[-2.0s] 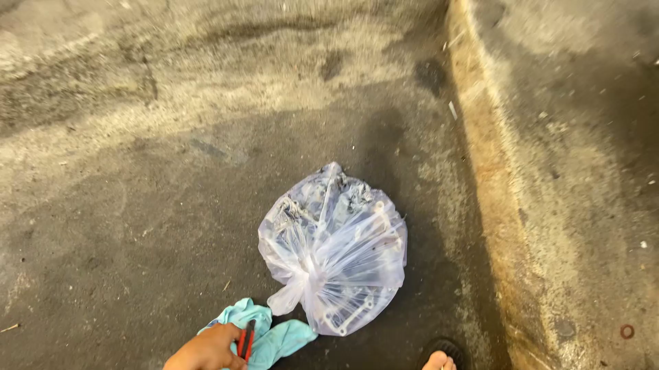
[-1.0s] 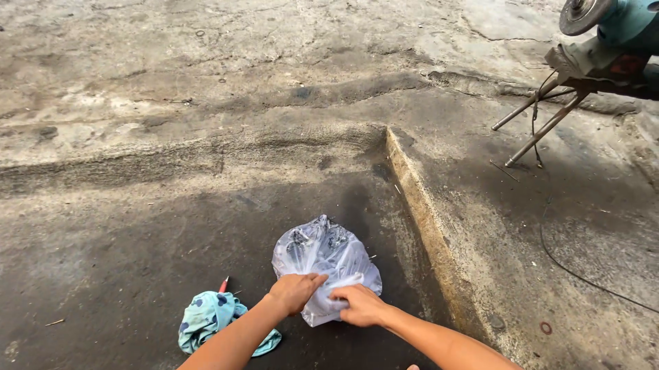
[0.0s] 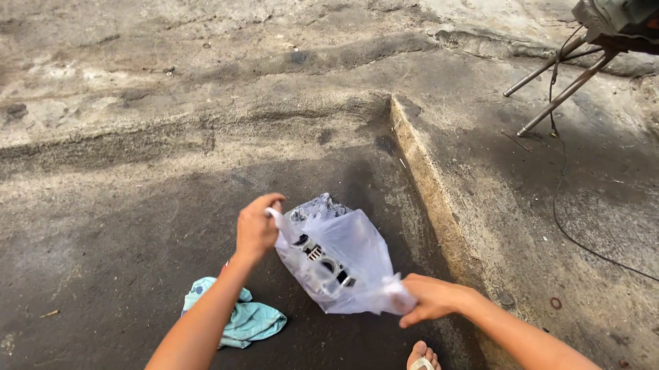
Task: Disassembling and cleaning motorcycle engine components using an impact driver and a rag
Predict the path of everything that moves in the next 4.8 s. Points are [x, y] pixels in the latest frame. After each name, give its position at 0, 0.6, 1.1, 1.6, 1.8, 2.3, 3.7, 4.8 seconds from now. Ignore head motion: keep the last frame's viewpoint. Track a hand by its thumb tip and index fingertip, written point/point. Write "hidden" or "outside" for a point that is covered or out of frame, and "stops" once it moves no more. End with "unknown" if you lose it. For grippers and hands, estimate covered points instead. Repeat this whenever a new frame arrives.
translucent plastic bag: [340, 257] [362, 259] [349, 252] [352, 252] [351, 254] [353, 248] [373, 253] [373, 269]
metal engine cylinder head: [327, 267] [327, 267] [327, 267] [327, 267] [321, 269] [324, 263] outside [198, 233]
left hand: [278, 208]/[283, 199] [298, 204]/[280, 209] [281, 228]/[299, 212] [289, 247]/[302, 221] [294, 247]/[304, 223] [293, 250]/[304, 225] [282, 243]/[297, 219] [269, 223]/[278, 201]
right hand: [408, 326]/[407, 312] [456, 286]/[478, 291] [380, 315]/[355, 306] [371, 310]/[374, 305] [360, 281]/[355, 280] [350, 282]/[352, 283] [332, 364]/[338, 350] [211, 262]/[223, 250]

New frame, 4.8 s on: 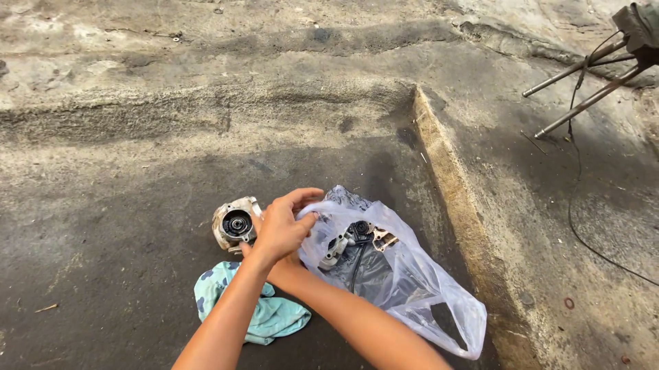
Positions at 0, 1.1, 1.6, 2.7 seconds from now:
translucent plastic bag: [391, 262] [367, 263] stops
teal rag: [252, 306] [253, 307] [254, 297] [189, 88]
metal engine cylinder head: [238, 224] [250, 229] [250, 229] hidden
left hand: [314, 217]/[323, 195] [235, 288]/[236, 283] [238, 258]/[228, 261] [135, 60]/[166, 74]
right hand: [246, 253]/[256, 241] [288, 340]/[288, 318] [266, 281]/[237, 289] [176, 75]/[152, 17]

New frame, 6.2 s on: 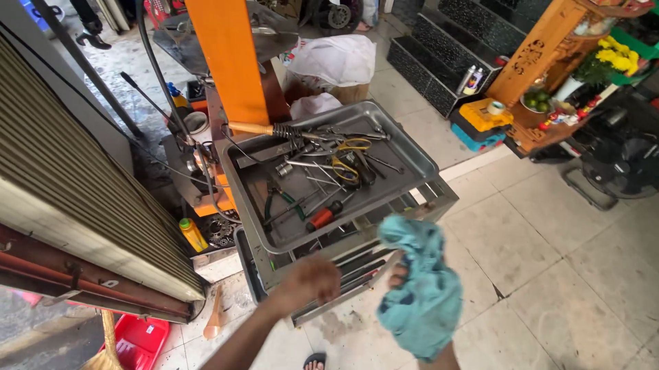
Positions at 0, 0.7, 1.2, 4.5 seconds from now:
left hand: [335, 281]/[340, 291] [316, 184]/[312, 191] [304, 341]/[310, 321] unknown

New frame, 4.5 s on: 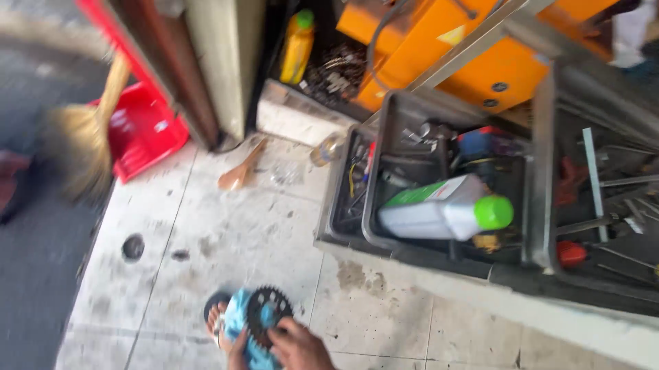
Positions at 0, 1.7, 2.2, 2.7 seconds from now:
dark toothed sprocket: [270, 317] [330, 263] [330, 258] [329, 253]
right hand: [278, 351]/[269, 338] [409, 217]/[409, 210] [429, 197]/[431, 202] [435, 200]/[432, 199]

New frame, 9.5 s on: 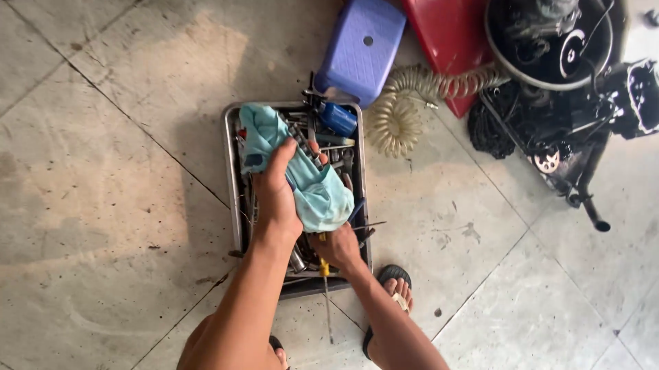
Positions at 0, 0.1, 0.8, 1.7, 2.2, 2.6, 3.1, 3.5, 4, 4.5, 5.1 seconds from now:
teal rag: [299, 175] [292, 155] [238, 175] [232, 156] [234, 156] [226, 165] [257, 186] [231, 192] [239, 188] [242, 193] [214, 224]
dark toothed sprocket: [304, 147] [305, 131] [235, 146] [251, 137] [252, 134] [229, 137] [264, 162] [232, 164] [241, 160] [248, 169] [220, 199]
small steel wrench: hidden hidden hidden hidden [313, 218] [304, 323] [300, 327] [297, 329] [293, 333] hidden hidden
left hand: [290, 137]/[299, 138] [288, 124]/[295, 123] [224, 150]/[232, 143] [234, 133]/[239, 125] [235, 127]/[241, 122] [215, 144]/[217, 131] [248, 161]/[250, 157] [218, 163]/[225, 159] [231, 167]/[231, 155] [234, 175]/[235, 163] [206, 206]/[205, 195]
right hand: [313, 237]/[320, 220] [298, 242]/[312, 214] [296, 196]/[296, 179] [329, 145]/[328, 151] [314, 227]/[317, 228] [286, 319]/[280, 305] [309, 297]/[301, 297] [311, 283]/[300, 283] [305, 319]/[284, 301] [320, 315]/[306, 301] [328, 333]/[323, 327]

